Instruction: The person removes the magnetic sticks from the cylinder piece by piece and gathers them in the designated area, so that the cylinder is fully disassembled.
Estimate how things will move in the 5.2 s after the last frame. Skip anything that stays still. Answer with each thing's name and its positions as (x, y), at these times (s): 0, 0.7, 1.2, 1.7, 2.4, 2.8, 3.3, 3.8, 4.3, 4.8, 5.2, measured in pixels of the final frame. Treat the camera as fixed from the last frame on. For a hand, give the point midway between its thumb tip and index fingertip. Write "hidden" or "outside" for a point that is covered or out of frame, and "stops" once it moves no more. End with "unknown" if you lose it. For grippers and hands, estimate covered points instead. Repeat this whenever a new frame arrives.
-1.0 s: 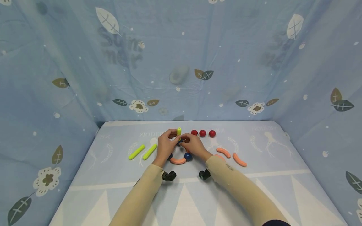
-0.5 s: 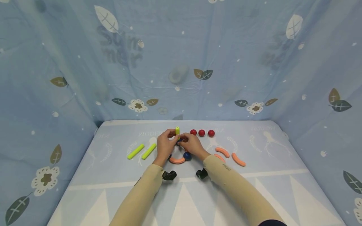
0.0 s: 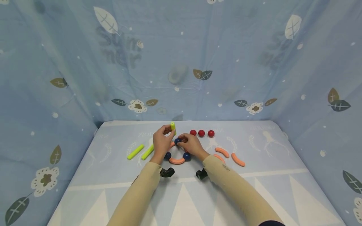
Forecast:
lime green straight magnetic stick: (173, 129) (159, 132) (155, 137) (154, 139) stops
left hand: (172, 128) (158, 132) (154, 137) (152, 139) (152, 139) (156, 138) (160, 141) (167, 148) (175, 158) (177, 162) (177, 162)
right hand: (176, 140) (177, 141) (176, 141) (176, 141) (176, 141) (176, 141) (179, 142) (184, 148) (184, 156) stops

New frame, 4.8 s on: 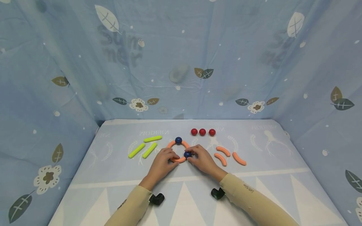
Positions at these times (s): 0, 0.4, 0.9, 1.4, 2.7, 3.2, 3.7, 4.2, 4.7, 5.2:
orange curved magnetic stick: (179, 161) (179, 161) (179, 162) (180, 165) (178, 165) (178, 165) (178, 165) (178, 165) (184, 166) (205, 158)
left hand: (178, 161) (178, 161) (178, 163) (179, 165) (167, 159) stops
right hand: (184, 155) (184, 155) (186, 153) (187, 152) (181, 159) (176, 164) (173, 165) (173, 166) (180, 166) (200, 159)

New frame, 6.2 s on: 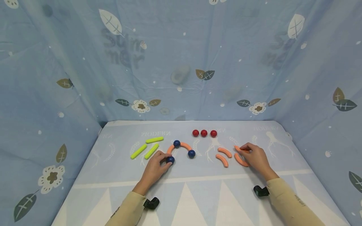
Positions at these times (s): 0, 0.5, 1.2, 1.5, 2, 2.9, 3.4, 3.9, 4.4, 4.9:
orange curved magnetic stick: (170, 149) (170, 149) (170, 149) (170, 149) (170, 149) (170, 149) (170, 149) (170, 152) (168, 157) (169, 165)
blue magnetic ball: (170, 160) (171, 160) (170, 160) (171, 160) (171, 161) (171, 161) (171, 161) (170, 161) (171, 164) (175, 172)
blue magnetic ball: (177, 144) (177, 144) (177, 144) (177, 144) (177, 144) (177, 144) (177, 144) (177, 144) (175, 146) (172, 153)
left hand: (170, 160) (170, 160) (170, 160) (170, 160) (169, 156) (172, 145) (172, 143) (175, 143) (174, 146) (172, 153)
right hand: (238, 151) (240, 151) (239, 149) (233, 149) (214, 154) (192, 155) (187, 156) (190, 154) (191, 151) (189, 148)

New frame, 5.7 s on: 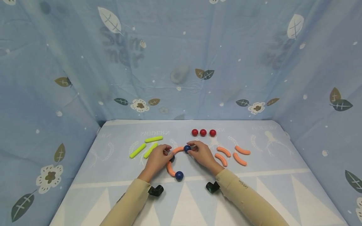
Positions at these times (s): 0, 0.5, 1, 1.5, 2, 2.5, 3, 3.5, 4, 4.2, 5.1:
blue magnetic ball: (187, 148) (187, 148) (187, 148) (187, 148) (197, 141) stops
left hand: (172, 152) (176, 149) (177, 150) (177, 150) (177, 150) (177, 150) (177, 150) (177, 150) (176, 149) (175, 150) (169, 164)
right hand: (186, 148) (184, 149) (184, 149) (184, 149) (194, 141) (195, 139) (196, 139) (196, 140) (196, 144) (196, 148) (185, 169)

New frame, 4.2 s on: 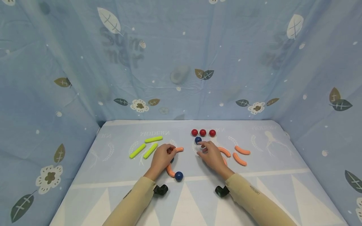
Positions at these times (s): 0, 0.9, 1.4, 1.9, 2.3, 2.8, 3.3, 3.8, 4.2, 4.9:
blue magnetic ball: (179, 176) (179, 176) (179, 176) (179, 176) (179, 176) (180, 176) (184, 168) (188, 143) (185, 136) (186, 137)
left hand: (174, 150) (169, 164) (171, 174) stops
right hand: (196, 149) (185, 169) (178, 174) (175, 177) (176, 177) (176, 177) (181, 168) (184, 143) (182, 137) (182, 137)

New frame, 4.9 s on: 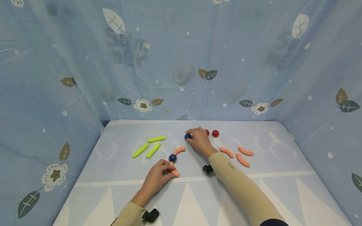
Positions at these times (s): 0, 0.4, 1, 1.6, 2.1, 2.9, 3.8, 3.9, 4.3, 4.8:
orange curved magnetic stick: (179, 150) (179, 150) (179, 150) (178, 151) (179, 154) (184, 158) (184, 158) (188, 157) (198, 152) (205, 151)
orange curved magnetic stick: (173, 170) (173, 170) (173, 170) (173, 171) (171, 172) (170, 161) stops
left hand: (174, 173) (175, 173) (174, 172) (171, 162) (170, 160) (175, 157) stops
right hand: (185, 137) (185, 137) (184, 142) (177, 151) (178, 153) (182, 158) (183, 158) (185, 157) (195, 152) (202, 151)

